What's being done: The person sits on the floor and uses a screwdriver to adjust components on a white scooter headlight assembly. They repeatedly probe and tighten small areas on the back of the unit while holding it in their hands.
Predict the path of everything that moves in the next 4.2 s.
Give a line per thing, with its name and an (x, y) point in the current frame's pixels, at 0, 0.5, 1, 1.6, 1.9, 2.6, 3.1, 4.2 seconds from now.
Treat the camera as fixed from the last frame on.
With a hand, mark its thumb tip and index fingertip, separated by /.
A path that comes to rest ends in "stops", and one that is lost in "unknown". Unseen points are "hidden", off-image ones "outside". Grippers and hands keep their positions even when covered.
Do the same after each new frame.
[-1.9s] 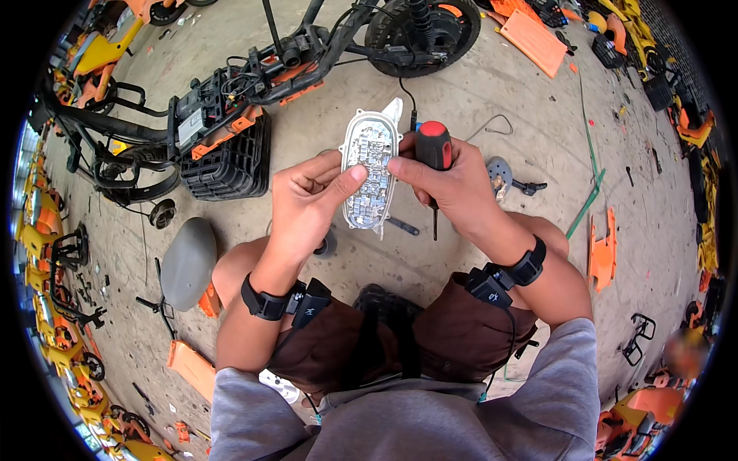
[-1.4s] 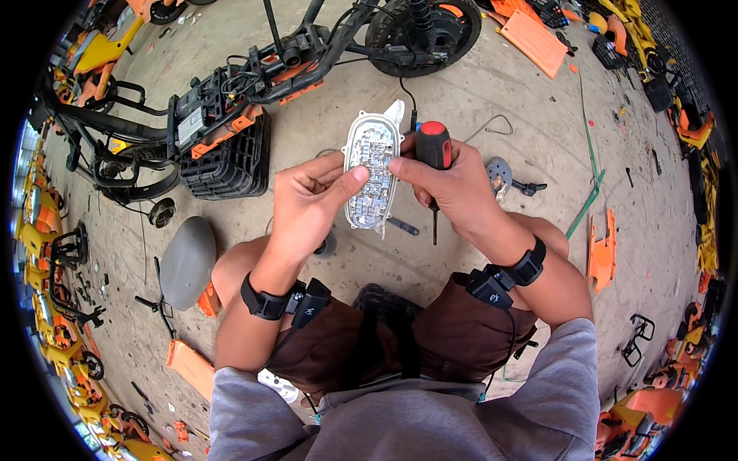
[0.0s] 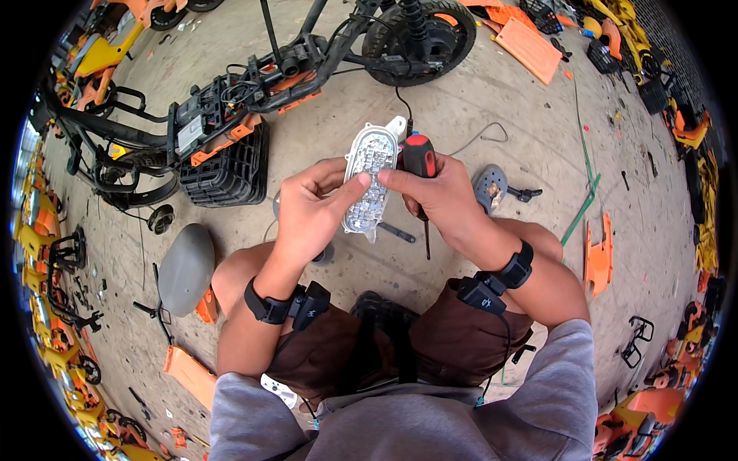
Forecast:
white oval headlight assembly: (370, 180) (382, 163) (382, 163) (382, 163) (382, 162) (379, 170) (370, 181) (345, 170)
red and black screwdriver: (421, 179) (435, 168) (436, 168) (436, 168) (436, 168) (430, 170) (421, 178) (468, 175)
left hand: (367, 177)/(365, 169) (361, 173)/(364, 174) (371, 196)/(371, 172) (368, 195)/(369, 171) (370, 196)/(371, 173) (373, 185)/(357, 152) (372, 185)/(376, 168) (348, 172)/(348, 159)
right hand: (382, 175)/(395, 182) (399, 156)/(412, 167) unknown

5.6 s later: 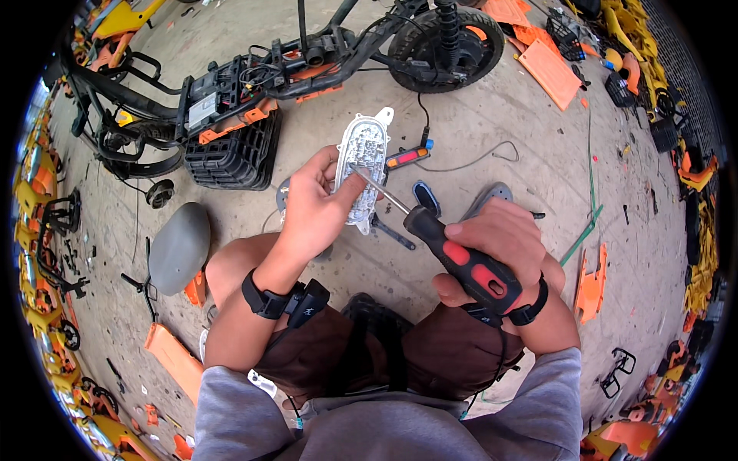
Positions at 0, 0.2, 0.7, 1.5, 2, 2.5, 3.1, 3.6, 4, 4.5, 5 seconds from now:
red and black screwdriver: (449, 245) (447, 246) (444, 247) (448, 243) (451, 243) (454, 244) (463, 242) (524, 201) (493, 218) (479, 230) (486, 219)
right hand: (425, 275)/(450, 229) (424, 278)/(448, 231) (419, 278)/(445, 230) (424, 274)/(448, 228) (427, 273)/(452, 229) (430, 274)/(458, 229) (444, 261)/(467, 227) (571, 219)/(549, 177) (493, 246)/(514, 201) (466, 264)/(491, 217) (484, 243)/(497, 202)

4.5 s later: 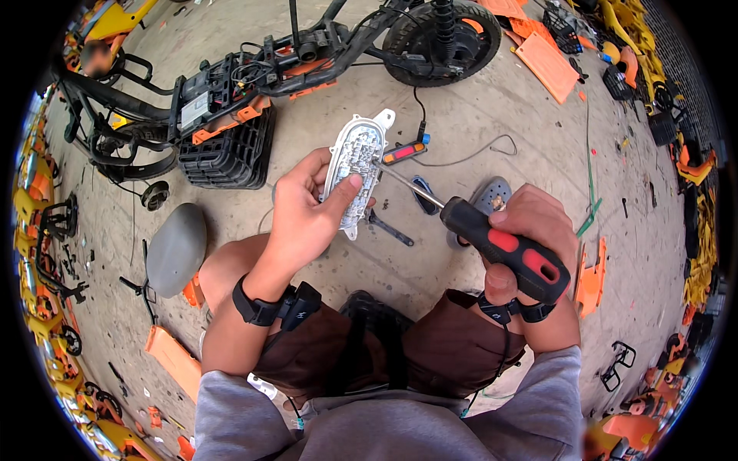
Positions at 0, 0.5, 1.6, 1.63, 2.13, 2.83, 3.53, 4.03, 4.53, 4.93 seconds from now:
white oval headlight assembly: (355, 173) (355, 175) (359, 183) (358, 183) (354, 176) (343, 159) (346, 169) (343, 167) stops
red and black screwdriver: (480, 232) (487, 220) (453, 261) (452, 261) (493, 183) (376, 229) (380, 253) (429, 230) (419, 238) (412, 242)
left hand: (358, 178)/(358, 160) (360, 178)/(361, 166) (365, 185)/(363, 173) (365, 185)/(363, 173) (360, 182)/(358, 170) (342, 153)/(342, 145) (348, 164)/(349, 153) stops
right hand: (467, 267)/(492, 218) (485, 245)/(498, 202) (429, 282)/(456, 244) (427, 281)/(453, 244) (506, 175)/(502, 166) (384, 251)/(397, 230) (395, 270)/(390, 251) (425, 245)/(437, 227) (420, 250)/(430, 235) (412, 260)/(425, 241)

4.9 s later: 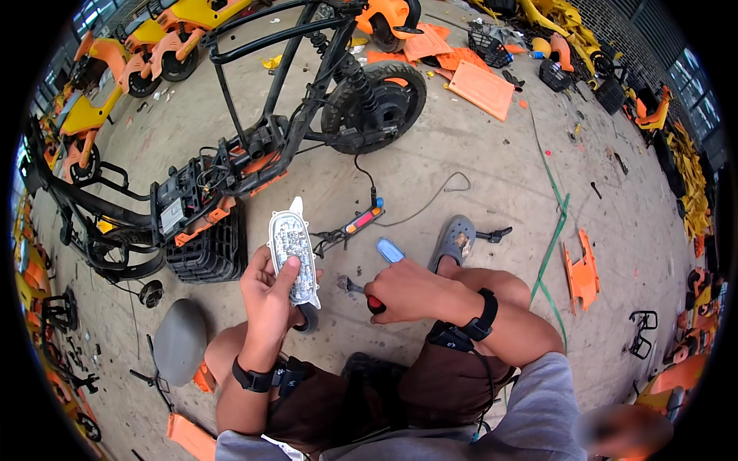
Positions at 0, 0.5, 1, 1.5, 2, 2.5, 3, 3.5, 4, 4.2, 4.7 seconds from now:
white oval headlight assembly: (293, 257) (288, 258) (285, 257) (270, 254) (273, 254) (275, 255) (270, 258) (253, 243) (270, 234) (292, 238) (288, 242)
red and black screwdriver: (376, 303) (376, 313) (373, 301) (386, 330) (395, 333) (395, 336) (511, 288) (585, 241) (490, 375) (488, 369) (480, 367)
left hand: (294, 256)/(296, 247) (291, 259)/(291, 247) (286, 257)/(287, 246) (272, 257)/(270, 245) (275, 258)/(273, 244) (274, 257)/(274, 248) (260, 259)/(258, 246) (250, 239)/(248, 224) (268, 229)/(265, 218) (291, 230)/(289, 220) (285, 237)/(283, 223)
right hand: (379, 318)/(387, 299) (386, 324)/(389, 307) (379, 308)/(385, 293) (395, 350)/(406, 347) (414, 351)/(422, 355) (392, 357)/(396, 356) (366, 334)/(369, 324) (586, 263)/(588, 248) (494, 375)/(494, 379) (487, 371)/(489, 373) (476, 369)/(481, 371)

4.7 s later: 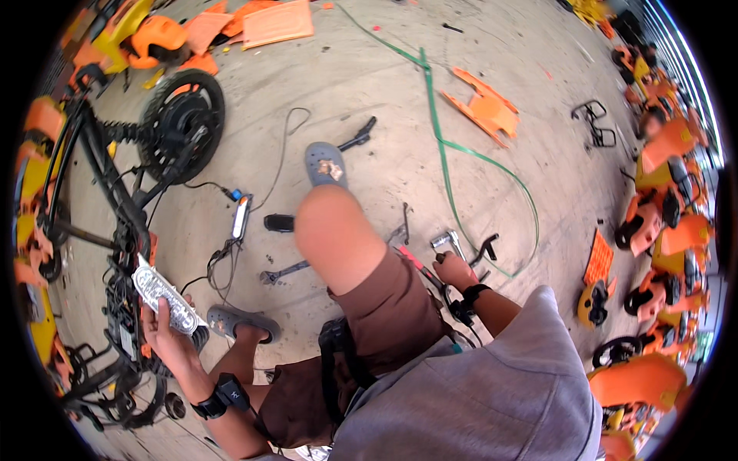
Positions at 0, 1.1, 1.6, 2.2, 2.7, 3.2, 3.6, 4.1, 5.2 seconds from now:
white oval headlight assembly: (167, 298) (176, 304) (161, 308) (161, 318) (162, 311) (165, 311) (166, 311) stops
red and black screwdriver: (441, 258) hidden hidden hidden hidden hidden hidden hidden (447, 242)
left hand: (160, 299)/(156, 288) (169, 300)/(170, 292) (156, 308)/(159, 302) (157, 318)/(158, 310) (158, 311)/(160, 304) (161, 314)/(160, 301) (160, 311)/(161, 302) stops
right hand: (436, 263)/(445, 260) (436, 244)/(446, 240) (434, 246)/(447, 239) (431, 241)/(443, 241) (436, 243)/(454, 240) (438, 241)/(449, 240) (442, 241)/(450, 240) stops

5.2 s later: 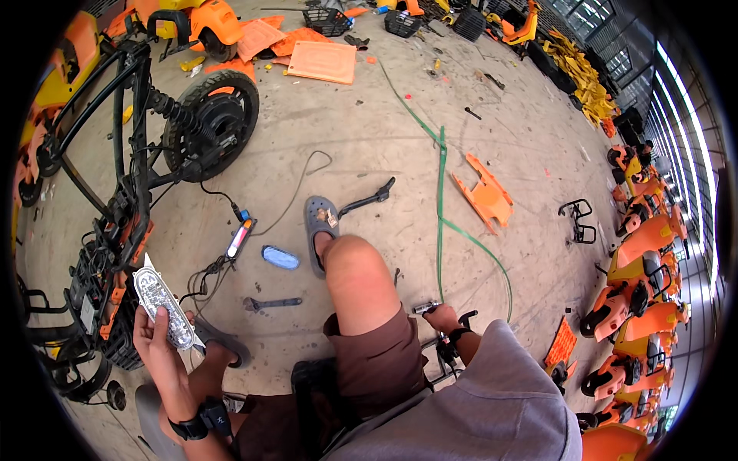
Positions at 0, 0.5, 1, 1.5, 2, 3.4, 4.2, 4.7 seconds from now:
white oval headlight assembly: (166, 308) (165, 307) (165, 307) (167, 306) (165, 307) (165, 308) (178, 296) (173, 300)
red and black screwdriver: (429, 310) (427, 310) (426, 312) (425, 312) (425, 309) (424, 309) (420, 271) (412, 207)
left hand: (159, 306)/(161, 301) (158, 307)/(158, 297) (158, 306)/(159, 301) (158, 305)/(159, 297) (158, 306)/(161, 302) (159, 306)/(161, 301) (177, 299)/(175, 283) (170, 302)/(168, 282)
right hand: (424, 314)/(431, 313) (422, 315)/(428, 314) (424, 316)/(428, 314) (423, 316)/(428, 312) (423, 315)/(427, 312) (423, 314)/(428, 312) (427, 303)/(428, 300) (431, 224)/(420, 198)

